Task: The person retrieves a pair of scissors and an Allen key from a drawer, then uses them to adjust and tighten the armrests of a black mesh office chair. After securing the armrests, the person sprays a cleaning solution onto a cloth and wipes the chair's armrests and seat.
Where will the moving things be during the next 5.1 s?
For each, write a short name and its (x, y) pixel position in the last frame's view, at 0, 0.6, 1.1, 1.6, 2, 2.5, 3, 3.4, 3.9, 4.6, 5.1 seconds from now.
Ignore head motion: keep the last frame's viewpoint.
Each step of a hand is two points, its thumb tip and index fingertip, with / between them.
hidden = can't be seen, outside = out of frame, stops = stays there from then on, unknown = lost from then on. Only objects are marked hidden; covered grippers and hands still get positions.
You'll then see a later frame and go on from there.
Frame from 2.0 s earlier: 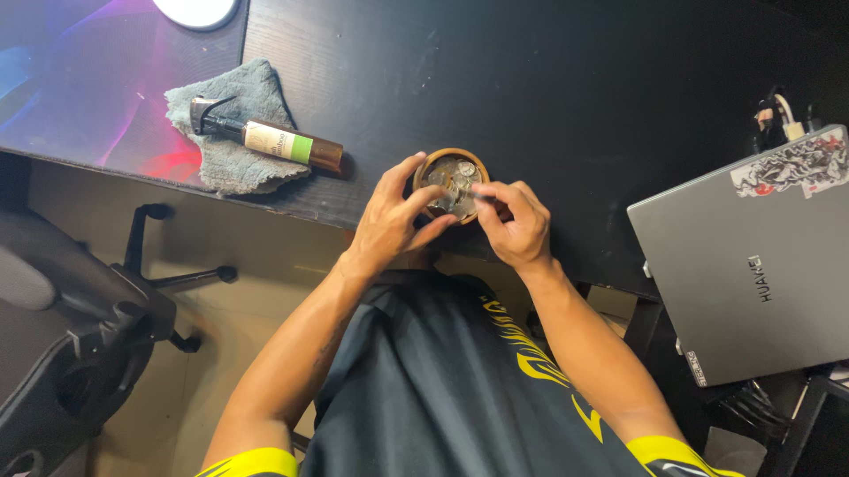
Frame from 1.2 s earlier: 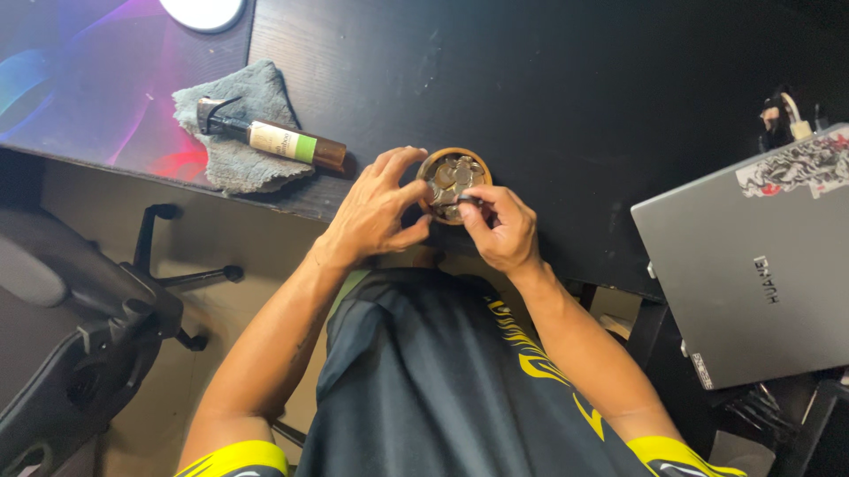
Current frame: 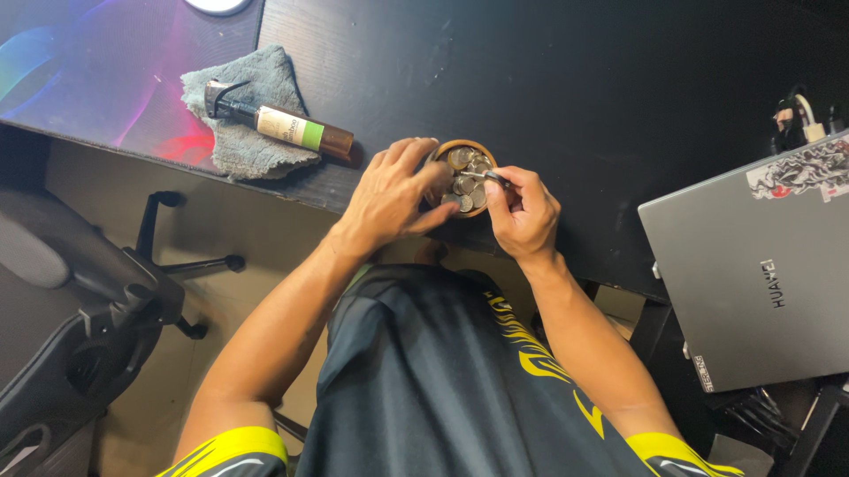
wooden bowl of coins: (462, 178) (462, 178) (462, 178) (462, 178) (462, 178) (456, 169) (471, 139) (471, 139) hidden hidden hidden
small black-handled metal tool: (487, 176) (493, 176) (494, 175) (495, 185) (466, 188) hidden hidden hidden hidden hidden hidden
blue-handled scissors: hidden hidden hidden hidden hidden hidden hidden hidden (192, 178) (181, 199) (216, 197)
left hand: (449, 208)/(442, 170) (468, 219)/(449, 168) (474, 221)/(451, 171) (475, 218)/(454, 184) (469, 214)/(444, 162) (374, 264)/(348, 231) (199, 253)/(193, 243) (195, 194)/(209, 189) (149, 214)/(172, 200) (149, 258)/(164, 250) (115, 221)/(106, 208)
right hand: (490, 181)/(499, 172) (496, 182)/(507, 171) (496, 182)/(508, 170) (495, 187)/(503, 178) (478, 196)/(476, 184) (457, 202)/(466, 167) (183, 281)/(172, 254) (184, 251)/(181, 227) (199, 246)/(197, 228) (164, 207)/(149, 185) (190, 209)/(196, 196)

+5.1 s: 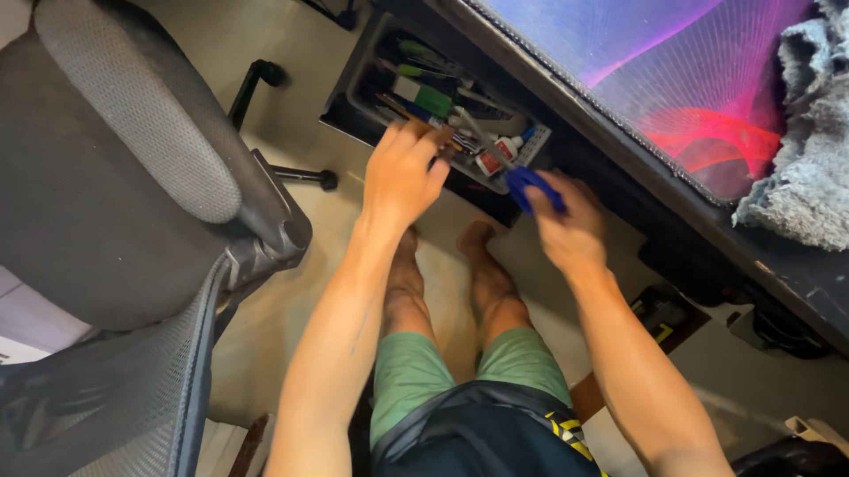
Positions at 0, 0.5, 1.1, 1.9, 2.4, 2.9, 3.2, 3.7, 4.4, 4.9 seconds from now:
blue-handled scissors: (513, 170) (555, 213) (551, 216) (582, 226) (584, 226) (581, 226) (584, 227) (562, 197) (464, 148) (446, 160)
silver Allen key: hidden hidden hidden hidden hidden hidden hidden (483, 111) (429, 204) (392, 223)
left hand: (440, 159)/(444, 137) (471, 121)/(466, 120) (425, 102)/(424, 102) (501, 128)/(502, 86) (494, 128)/(494, 113) (485, 133)/(482, 131) (518, 136)/(508, 129) (481, 120)/(476, 114) (409, 189)/(408, 180) (380, 216)/(374, 216)
right hand: (531, 190)/(540, 174) (583, 231)/(591, 217) (580, 233)/(585, 218) (609, 245)/(614, 231) (611, 247)/(613, 232) (611, 246)/(613, 232) (616, 248)/(617, 236) (593, 214)/(596, 201) (491, 159)/(493, 138) (397, 247)/(390, 214)

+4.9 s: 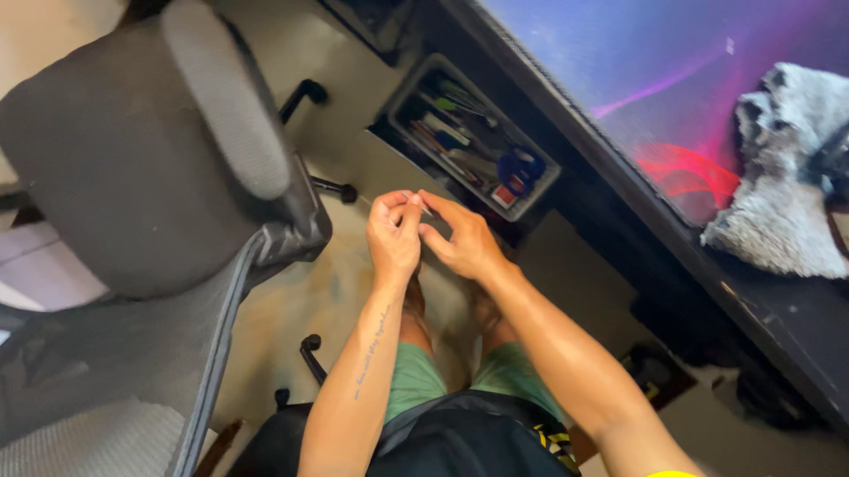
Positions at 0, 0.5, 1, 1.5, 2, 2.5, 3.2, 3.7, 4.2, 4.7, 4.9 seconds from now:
blue-handled scissors: (512, 164) (512, 164) (512, 164) (512, 164) (512, 164) (512, 164) (450, 151) (392, 265) (480, 251) (558, 252) (525, 284)
silver Allen key: (424, 205) (352, 244) (343, 230) (313, 216) (310, 222) (419, 192) (464, 150) (495, 152) (559, 157) (599, 178) (610, 173)
black mesh office chair: (146, 252) (146, 252) (127, 303) (146, 297) (137, 307) (131, 321) (124, 329) (174, 329) stops
left hand: (415, 198)/(408, 199) (287, 253)/(297, 255) (251, 238)/(214, 249) (264, 259)/(259, 254) (264, 239)/(231, 248) (271, 280)/(230, 289) (268, 267)/(213, 284) (376, 278)/(378, 260) (451, 263)/(470, 265) (514, 249)/(534, 260) (481, 259)/(503, 277)
right hand: (425, 225)/(426, 195) (348, 265)/(349, 256) (306, 252)/(312, 228) (271, 255)/(282, 214) (287, 259)/(280, 226) (406, 199)/(395, 193) (449, 162)/(454, 146) (390, 257)/(385, 234) (551, 202)/(557, 185) (605, 221)/(611, 192) (546, 282)/(521, 276)

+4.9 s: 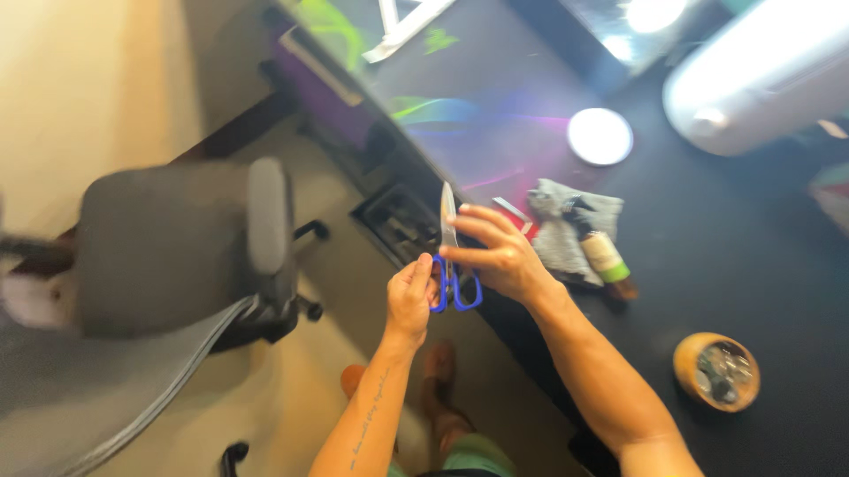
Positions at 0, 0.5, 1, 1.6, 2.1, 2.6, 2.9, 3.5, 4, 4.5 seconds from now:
blue-handled scissors: (452, 258) (332, 312) (303, 239) (299, 237) (302, 247) (299, 258) (297, 261) (290, 237) (287, 239) (279, 237)
black mesh office chair: (159, 298) (159, 298) (159, 298) (159, 298) (159, 298) (159, 298) (159, 298) (116, 348) (115, 357) (110, 370)
left hand: (424, 256)/(441, 272) (313, 313)/(332, 324) (267, 308)/(274, 307) (259, 298)/(272, 283) (257, 304)/(268, 288) (253, 308)/(265, 291) (250, 314)/(266, 297) (261, 312)/(249, 303) stops
right hand: (467, 260)/(448, 246) (346, 314)/(330, 295) (301, 266)/(302, 253) (296, 261)/(295, 252) (294, 267)/(293, 259) (291, 277)/(289, 269) (285, 281)/(287, 273) (278, 278)/(270, 267) (273, 280)/(269, 268) (264, 277)/(258, 266)

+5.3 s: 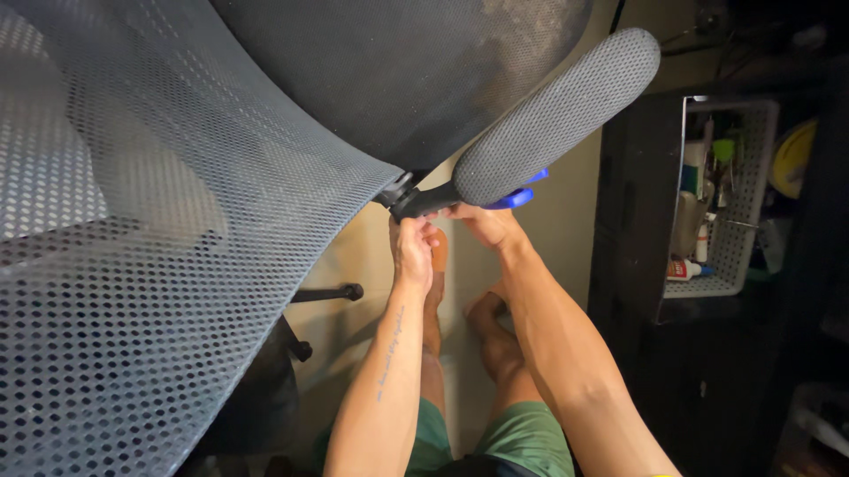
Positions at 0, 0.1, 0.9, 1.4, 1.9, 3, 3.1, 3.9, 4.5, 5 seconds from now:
blue-handled scissors: (508, 197) (505, 191) (486, 210) (477, 198) (495, 198) (514, 202) (511, 203) (509, 198) (484, 178) (499, 181)
black mesh office chair: (272, 159) (271, 159) (275, 157) (271, 153) (283, 146) (269, 158) (271, 157) (291, 154) (272, 154) (278, 158)
left hand: (418, 219)/(417, 206) (419, 219)/(417, 206) (405, 216)/(420, 206) (402, 215)/(419, 197) (412, 217)/(425, 200) (405, 215)/(415, 199) (406, 215)/(415, 199) (417, 212)/(436, 201) (405, 210)/(430, 206) (413, 216)/(430, 199)
right hand: (450, 214)/(442, 199) (446, 213)/(441, 195) (437, 222)/(433, 208) (436, 217)/(432, 205) (451, 206)/(453, 202) (470, 207)/(470, 203) (469, 205)/(470, 201) (449, 202)/(447, 217) (437, 199)/(440, 202) (447, 198)/(441, 207)

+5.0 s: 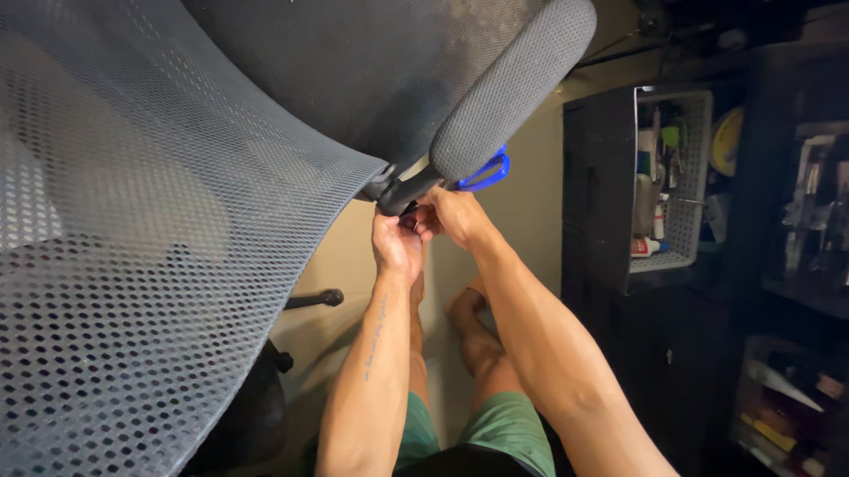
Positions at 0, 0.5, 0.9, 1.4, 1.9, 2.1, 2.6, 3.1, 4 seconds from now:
blue-handled scissors: (475, 175) (466, 168) (459, 196) (463, 194) (458, 209) (462, 212) (542, 263) outside outside
black mesh office chair: (252, 159) (244, 162) (264, 152) (271, 148) (287, 147) (297, 143) (522, 151) stops
round black plastic cap: hidden hidden hidden (418, 209) (422, 217) (425, 223) (507, 277) (833, 390) outside
left hand: (392, 214)/(409, 196) (392, 216)/(401, 195) (396, 199)/(407, 189) (394, 199)/(406, 192) (396, 206)/(411, 199) (398, 205)/(410, 199) (508, 268)/(512, 254) outside/(841, 349) outside
right hand: (425, 194)/(420, 203) (424, 190)/(421, 199) (423, 215)/(424, 208) (417, 215)/(427, 202) (422, 225)/(425, 214) (438, 221)/(430, 221) (526, 283)/(513, 273) outside outside

